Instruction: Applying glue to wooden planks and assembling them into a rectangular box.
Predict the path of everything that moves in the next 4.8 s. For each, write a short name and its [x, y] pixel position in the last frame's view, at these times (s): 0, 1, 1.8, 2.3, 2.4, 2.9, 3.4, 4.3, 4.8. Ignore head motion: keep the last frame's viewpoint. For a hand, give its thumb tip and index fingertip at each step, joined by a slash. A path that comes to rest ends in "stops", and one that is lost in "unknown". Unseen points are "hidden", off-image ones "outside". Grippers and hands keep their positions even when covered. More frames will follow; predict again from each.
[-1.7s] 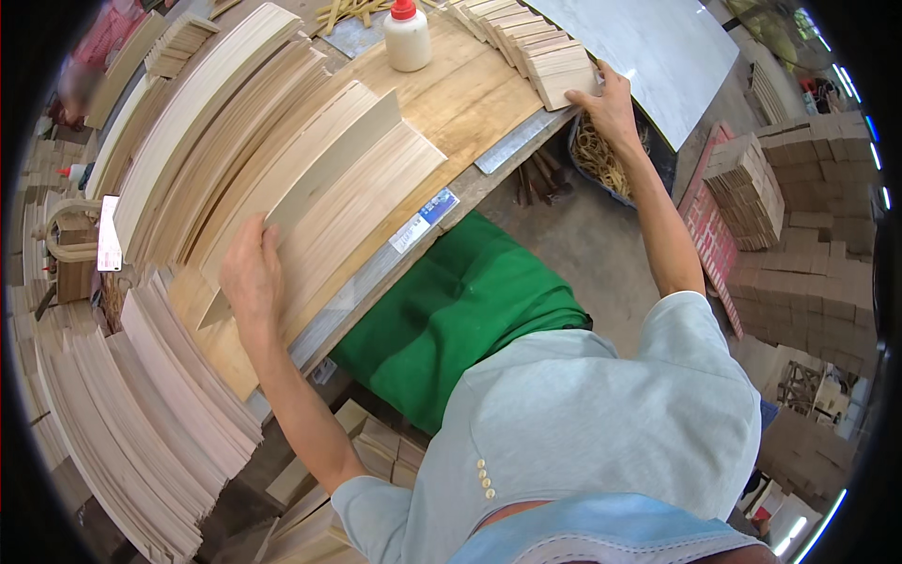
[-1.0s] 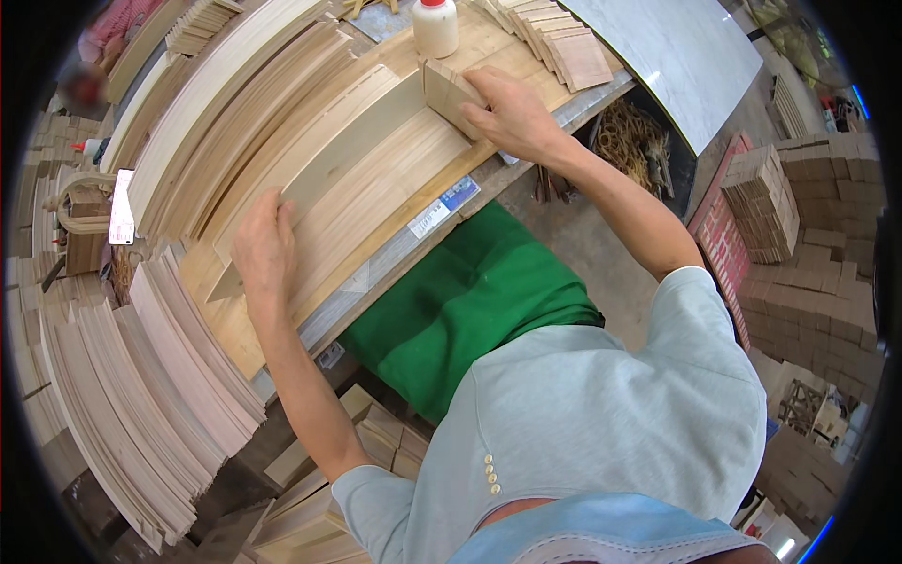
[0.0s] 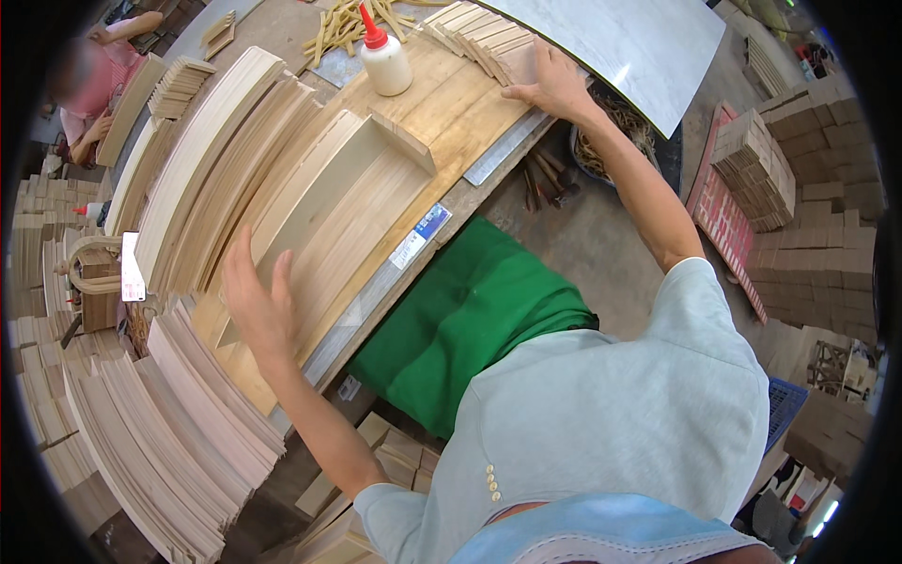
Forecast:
long wooden side plank: [293, 183] [293, 183] [293, 183] [293, 183] [293, 183] [293, 183] [293, 183] [251, 189] [174, 160]
small wooden end piece: [519, 62] [536, 70] [239, 397] [245, 365] stops
left hand: [281, 255]/[249, 228] [395, 260]/[373, 232] [255, 398]/[242, 401] [255, 372]/[248, 370] [255, 371]/[248, 368] [258, 364]/[250, 361] [231, 369]/[201, 363] [241, 244]/[234, 224] [131, 247]/[121, 245]
right hand: [507, 88]/[538, 34] [544, 75]/[556, 66] [427, 117]/[414, 92] [420, 130]/[407, 111] [421, 130]/[408, 112] [421, 132]/[407, 113] [434, 115]/[418, 101] [417, 126]/[412, 122] [444, 110]/[434, 102]

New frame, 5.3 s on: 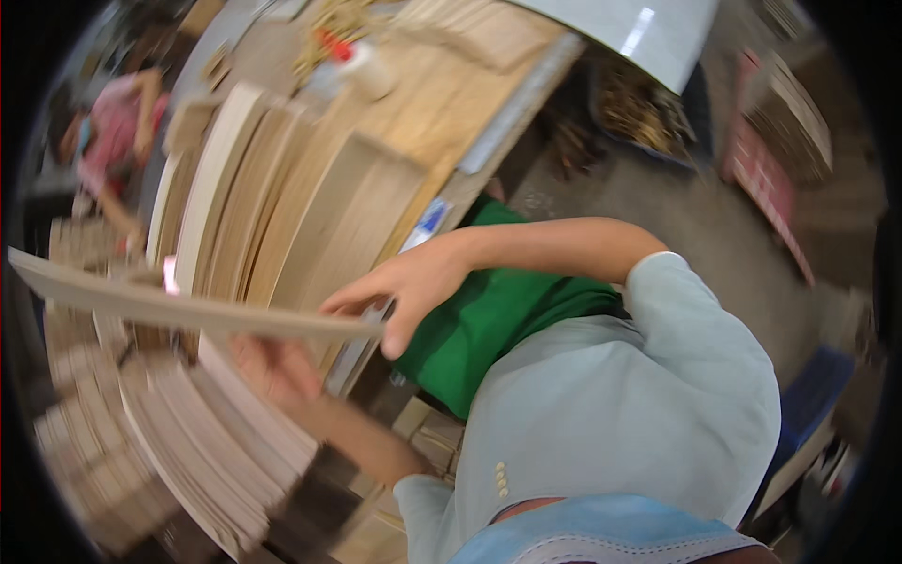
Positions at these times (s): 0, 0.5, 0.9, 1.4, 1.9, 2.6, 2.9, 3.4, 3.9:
long wooden side plank: [190, 307] [270, 329] [301, 269] [323, 237] [327, 238] [308, 283] [307, 272] [310, 255] [312, 268]
left hand: [239, 352]/[230, 325] [373, 403]/[314, 374] [322, 356]/[265, 296] [333, 319]/[282, 265] [337, 320]/[285, 266] [300, 399]/[255, 368] [284, 401]/[246, 367] [262, 382]/[249, 349] [260, 387]/[266, 376]
right hand: [394, 360]/[326, 316] [385, 276]/[292, 232] [392, 202]/[291, 160] [430, 159]/[335, 120] [428, 164]/[343, 130] [435, 159]/[350, 121] [399, 182]/[334, 149] [389, 184]/[331, 144] [357, 149]/[377, 164]

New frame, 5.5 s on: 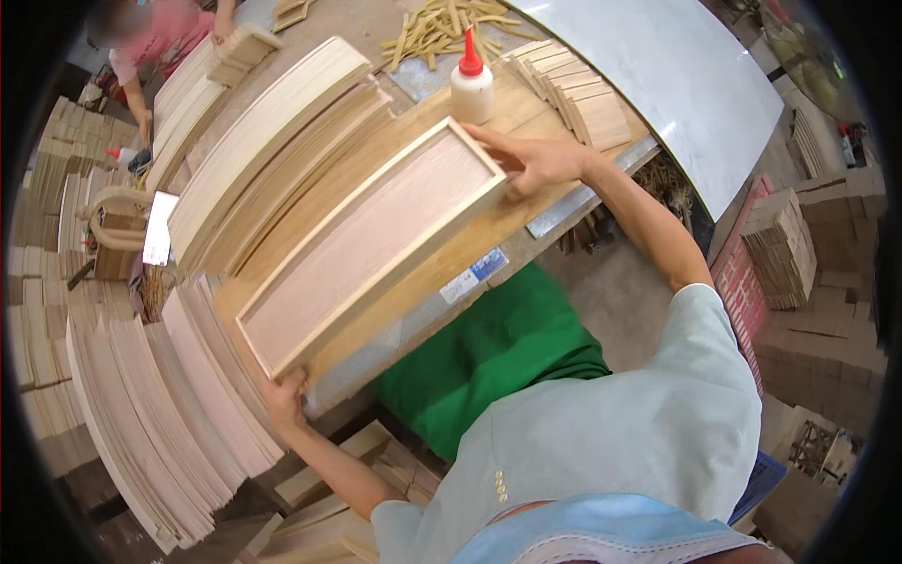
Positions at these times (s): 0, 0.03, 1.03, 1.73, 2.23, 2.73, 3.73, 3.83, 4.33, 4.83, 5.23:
yellow rubber band: hidden hidden hidden [518, 265] [453, 336] [461, 266] [428, 303] [405, 316] [417, 362] [377, 319] [348, 243]
left hand: [302, 380]/[254, 341] [301, 379]/[254, 342] [298, 434]/[278, 421] [510, 294]/[500, 265] [448, 323]/[444, 310] [285, 341]/[276, 330] [365, 350]/[321, 314] [420, 343]/[365, 297] [378, 399]/[351, 365] [271, 394]/[250, 377] [253, 348]/[236, 320]
right hand: [518, 188]/[464, 124] [521, 182]/[470, 123] [482, 38]/[483, 36] [534, 264]/[535, 263] [463, 321]/[446, 306] [480, 276]/[470, 273] [456, 314]/[449, 311] [440, 327]/[430, 322] [478, 310]/[461, 297] [528, 161]/[503, 136] [485, 131]/[467, 108]

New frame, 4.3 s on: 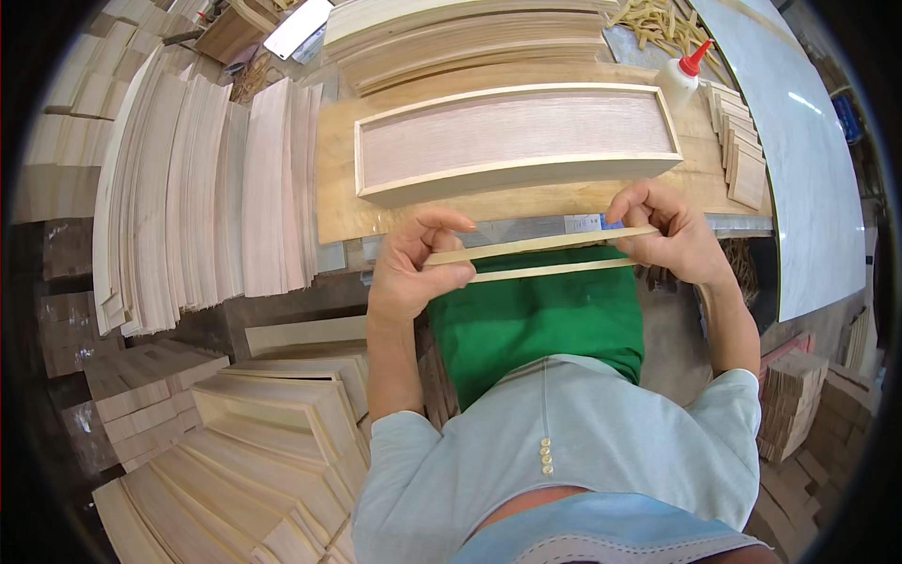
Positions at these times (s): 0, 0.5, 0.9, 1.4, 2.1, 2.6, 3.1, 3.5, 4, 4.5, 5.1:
thin plywood box panel: [514, 134] [514, 134] [514, 134] [513, 134] [516, 135] [514, 137] [520, 136] [521, 134] [529, 132] [530, 142] [537, 213]
long wooden side plank: [507, 90] [507, 90] [507, 90] [507, 90] [511, 92] [506, 95] [514, 92] [517, 90] [530, 83] [534, 96] [539, 151]
long wooden side plank: [519, 175] [519, 175] [519, 175] [518, 173] [520, 173] [521, 175] [526, 173] [531, 177] [537, 177] [535, 184] [547, 243]
small wooden end piece: [669, 121] [669, 121] [669, 121] [670, 123] [672, 124] [670, 125] [677, 125] [677, 127] [678, 128] [679, 130] [694, 196]
yellow rubber band: [543, 254] [517, 195] [515, 121] [515, 172] [520, 173] [526, 174] [531, 176] [536, 177] [545, 176] [546, 182] [553, 165]
left hand: [475, 270]/[474, 219] [342, 212]/[330, 184] [349, 160]/[342, 130] [345, 125]/[350, 128] [356, 119]/[364, 126] [351, 174]/[350, 150] [357, 184]/[353, 156] [401, 209]/[373, 111] [399, 208]/[379, 108] [369, 182]/[344, 126] [317, 226]/[332, 198]
right hand: [623, 240]/[615, 220] [702, 160]/[692, 129] [674, 117]/[663, 92] [664, 90]/[651, 94] [662, 99]/[644, 94] [668, 105]/[653, 100] [674, 105]/[659, 100] [654, 176]/[641, 85] [665, 171]/[655, 83] [662, 165]/[668, 91] [708, 178]/[672, 169]

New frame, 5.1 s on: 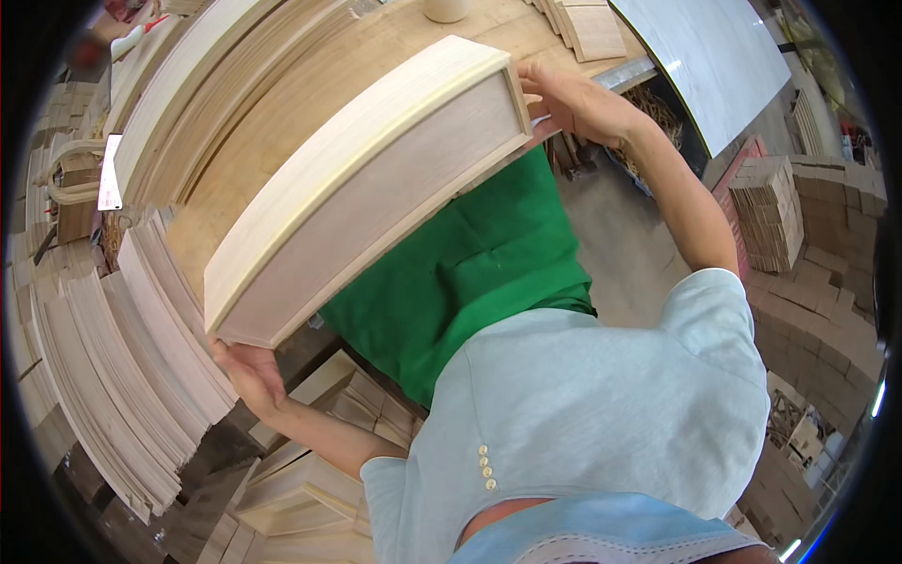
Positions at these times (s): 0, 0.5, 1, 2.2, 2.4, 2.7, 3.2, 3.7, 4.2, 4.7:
thin plywood box panel: [378, 211] [337, 151] [340, 172] [340, 172] [340, 172] [340, 172] [340, 172] [340, 172] [336, 167] [336, 164]
long wooden side plank: [338, 158] [351, 188] [362, 204] [362, 204] [362, 204] [362, 204] [362, 204] [362, 204] [359, 194] [361, 191]
long wooden side plank: [402, 235] [286, 126] [308, 141] [308, 141] [308, 141] [308, 141] [308, 141] [308, 141] [302, 140] [301, 139]
small wooden end piece: [519, 99] [449, 32] [454, 58] [454, 58] [454, 58] [454, 58] [454, 58] [454, 58] [456, 56] [460, 50]
small wooden end piece: hidden [201, 297] [224, 281] [224, 281] [224, 281] [224, 281] [224, 281] [224, 281] [227, 268] [227, 264]
yellow rubber band: hidden hidden hidden outside outside outside [325, 222] [300, 175] [348, 207] [352, 206]
left hand: [215, 350]/[216, 312] [232, 333]/[170, 276] [227, 339]/[174, 309] [252, 383]/[233, 366] [254, 388]/[234, 374] [247, 366]/[228, 350] [277, 260]/[263, 210] [216, 301]/[193, 272] [200, 257]/[202, 241] [192, 246]/[203, 244]
right hand: [528, 67]/[492, 78] [494, 87]/[436, 6] outside outside outside outside [360, 201]/[333, 186] [482, 25]/[464, 3] [458, 6]/[448, 14] [463, 8]/[447, 10]

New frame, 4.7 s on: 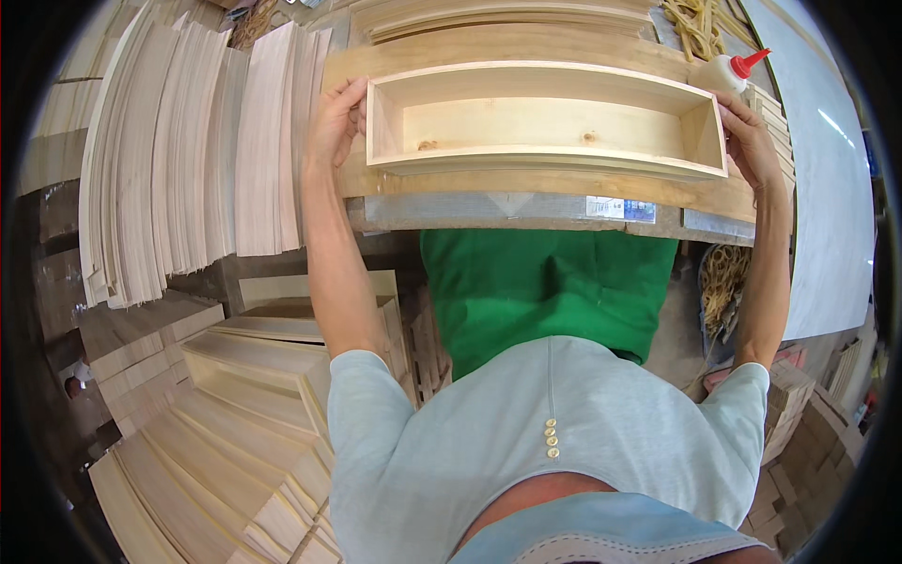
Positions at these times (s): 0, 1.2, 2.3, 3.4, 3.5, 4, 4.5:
thin plywood box panel: [543, 124] [543, 132] [565, 131] [280, 328] [247, 378] hidden hidden
long wooden side plank: [545, 161] [549, 172] [559, 165] [296, 358] [250, 403] hidden hidden
long wooden side plank: [540, 82] [541, 87] [570, 82] [228, 304] [194, 367] hidden hidden
small wooden end piece: [705, 134] [678, 130] [712, 143] [411, 298] [297, 416] hidden hidden
small wooden end piece: [383, 121] hidden [385, 125] [161, 385] [157, 401] hidden hidden
yellow rubber band: [543, 168] [556, 169] [577, 172] [292, 384] hidden hidden hidden
left hand: [362, 79]/[373, 86] [436, 176]/[420, 64] [360, 155]/[358, 118] [469, 295]/[463, 276] [459, 303]/[457, 285] [453, 309]/[448, 290] [341, 60]/[324, 50]
right hand: [719, 104]/[703, 92] [675, 178]/[666, 81] [708, 100]/[695, 97] [268, 342]/[273, 314] [240, 358]/[247, 335] [243, 398]/[256, 383] outside

